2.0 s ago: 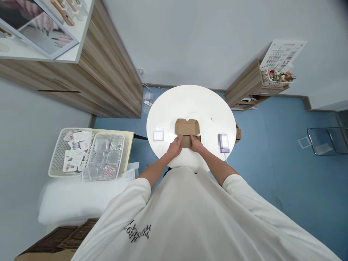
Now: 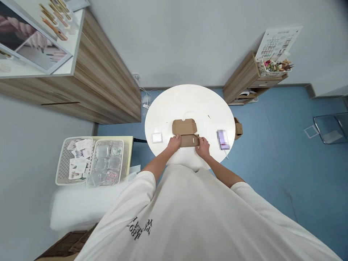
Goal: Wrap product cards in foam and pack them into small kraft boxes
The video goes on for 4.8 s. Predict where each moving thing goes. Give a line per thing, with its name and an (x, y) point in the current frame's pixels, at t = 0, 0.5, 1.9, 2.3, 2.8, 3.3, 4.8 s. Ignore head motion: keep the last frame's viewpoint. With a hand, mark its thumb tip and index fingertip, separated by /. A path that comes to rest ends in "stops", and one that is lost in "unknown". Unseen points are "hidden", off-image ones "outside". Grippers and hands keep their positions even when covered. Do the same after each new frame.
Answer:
foam-wrapped card packet: (157, 138) (157, 138) (157, 138) (157, 138) (157, 138) (160, 135) (185, 142)
left hand: (179, 147)/(182, 136) (180, 147)/(182, 137) (178, 148)/(182, 138) (179, 148)/(182, 138) (156, 139)/(151, 136) (159, 137)/(157, 136) (175, 138)/(176, 134)
right hand: (198, 147)/(199, 137) (197, 144)/(197, 137) (193, 148)/(193, 143) (192, 146)/(190, 135) (192, 146)/(189, 136) (192, 146)/(189, 136) (193, 142)/(193, 135)

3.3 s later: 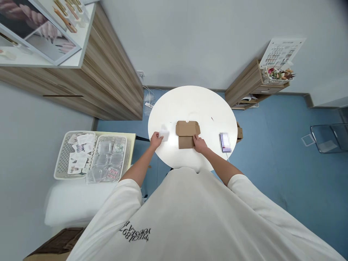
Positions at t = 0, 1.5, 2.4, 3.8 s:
foam-wrapped card packet: (164, 134) (188, 142) stops
left hand: (162, 136)/(160, 135) (178, 138)/(180, 134) (186, 139)/(184, 129) (185, 143)/(183, 137)
right hand: (194, 147)/(192, 136) (196, 143)/(197, 136) (195, 136)/(195, 132) (198, 136)/(197, 137)

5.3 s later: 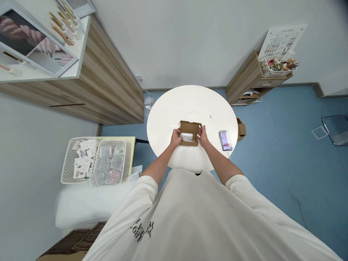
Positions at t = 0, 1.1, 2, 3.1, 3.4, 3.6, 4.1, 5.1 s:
left hand: (181, 138)/(181, 131) (181, 142)/(180, 135) (178, 140)/(177, 131) (177, 133)/(180, 129) (181, 138)/(179, 129) (180, 143)/(178, 130) (176, 139)/(172, 128) (176, 153)/(176, 141)
right hand: (205, 125)/(197, 127) (195, 140)/(195, 135) (196, 140)/(195, 132) (196, 133)/(194, 128) (194, 136)/(195, 128) (192, 141)/(195, 129) (195, 136)/(199, 126) (190, 150)/(192, 146)

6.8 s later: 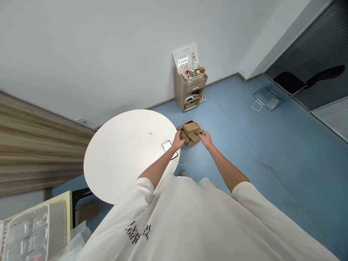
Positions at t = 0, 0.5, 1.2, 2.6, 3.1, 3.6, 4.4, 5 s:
small kraft cardboard box: (191, 129) (193, 137) (193, 137) hidden hidden hidden hidden hidden
clear hinged plastic case: hidden hidden hidden hidden outside outside (5, 232) (98, 181)
left hand: (185, 140)/(182, 130) (181, 146)/(179, 137) (143, 168)/(138, 160) (54, 245)/(49, 237) outside outside (7, 244)/(0, 234) (97, 190)/(96, 180)

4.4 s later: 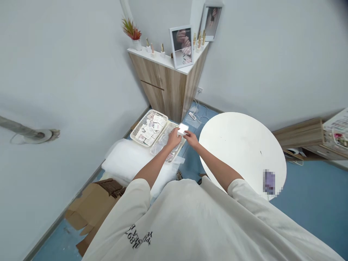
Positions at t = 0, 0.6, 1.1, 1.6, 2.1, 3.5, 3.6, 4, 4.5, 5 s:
clear hinged plastic case: (183, 130) (226, 151) (241, 167) (239, 166) (234, 168) (235, 168) (235, 168) (236, 168) (234, 168) (233, 168)
left hand: (179, 136)/(181, 129) (223, 156)/(225, 149) (237, 172)/(239, 166) (237, 179)/(237, 174) (233, 176)/(233, 169) (235, 166)/(234, 166) (235, 166)/(234, 166) (235, 166)/(234, 166) (234, 166)/(233, 165) (230, 171)/(228, 163)
right hand: (184, 136)/(184, 131) (229, 156)/(228, 152) (245, 173)/(243, 168) (248, 172)/(247, 166) (237, 179)/(238, 169) (243, 170)/(238, 168) (243, 170)/(238, 168) (243, 170)/(238, 170) (241, 173)/(236, 170) (242, 171)/(240, 164)

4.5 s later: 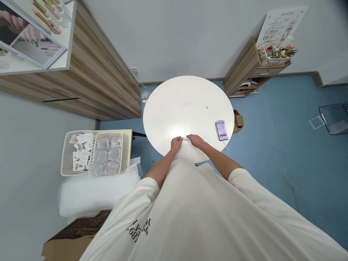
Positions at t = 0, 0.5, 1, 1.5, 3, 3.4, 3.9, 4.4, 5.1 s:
clear hinged plastic case: (185, 138) (185, 139) (185, 138) (184, 131) stops
printed product card: hidden hidden hidden hidden hidden (77, 162) (70, 155) (128, 138) (184, 137)
left hand: (182, 138)/(183, 137) (182, 144)/(179, 137) (182, 147)/(182, 141) (180, 150)/(180, 145) (79, 164)/(77, 161) (84, 163)/(80, 161) (74, 154)/(71, 152) (126, 137)/(132, 137) (181, 132)/(182, 133)
right hand: (190, 141)/(187, 140) (191, 138)/(188, 133) (191, 144)/(188, 141) (192, 148)/(191, 141) (98, 165)/(94, 164) (96, 162)/(93, 161) (101, 158)/(97, 156) (138, 139)/(136, 133) (190, 135)/(189, 136)

